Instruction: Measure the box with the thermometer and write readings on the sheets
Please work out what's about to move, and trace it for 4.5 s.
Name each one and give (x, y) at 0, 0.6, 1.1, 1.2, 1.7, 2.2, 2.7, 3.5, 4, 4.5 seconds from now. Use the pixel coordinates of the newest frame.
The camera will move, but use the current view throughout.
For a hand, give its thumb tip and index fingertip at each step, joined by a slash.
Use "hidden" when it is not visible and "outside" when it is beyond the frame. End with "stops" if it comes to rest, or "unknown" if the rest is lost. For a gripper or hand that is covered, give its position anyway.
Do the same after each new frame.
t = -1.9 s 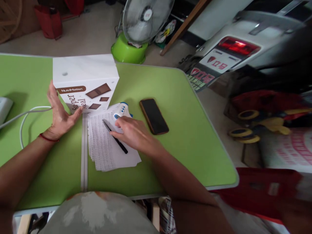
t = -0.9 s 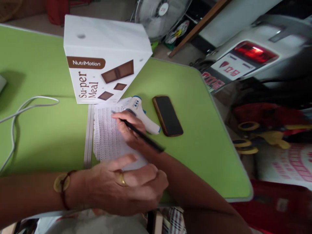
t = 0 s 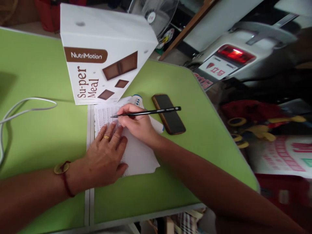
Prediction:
black pen: (146, 112) (144, 115) (144, 113) (142, 113) (139, 115) (141, 114) stops

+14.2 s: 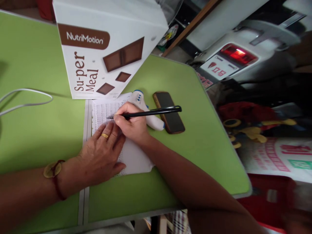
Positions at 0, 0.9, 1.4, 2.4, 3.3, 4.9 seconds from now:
black pen: (144, 113) (143, 113) (145, 113) (148, 114) (148, 114) (152, 123)
right hand: (116, 116)/(119, 120) (116, 116)/(119, 120) (117, 116)/(119, 120) (118, 117)/(120, 121) (118, 119)/(119, 124) (119, 123)/(121, 126)

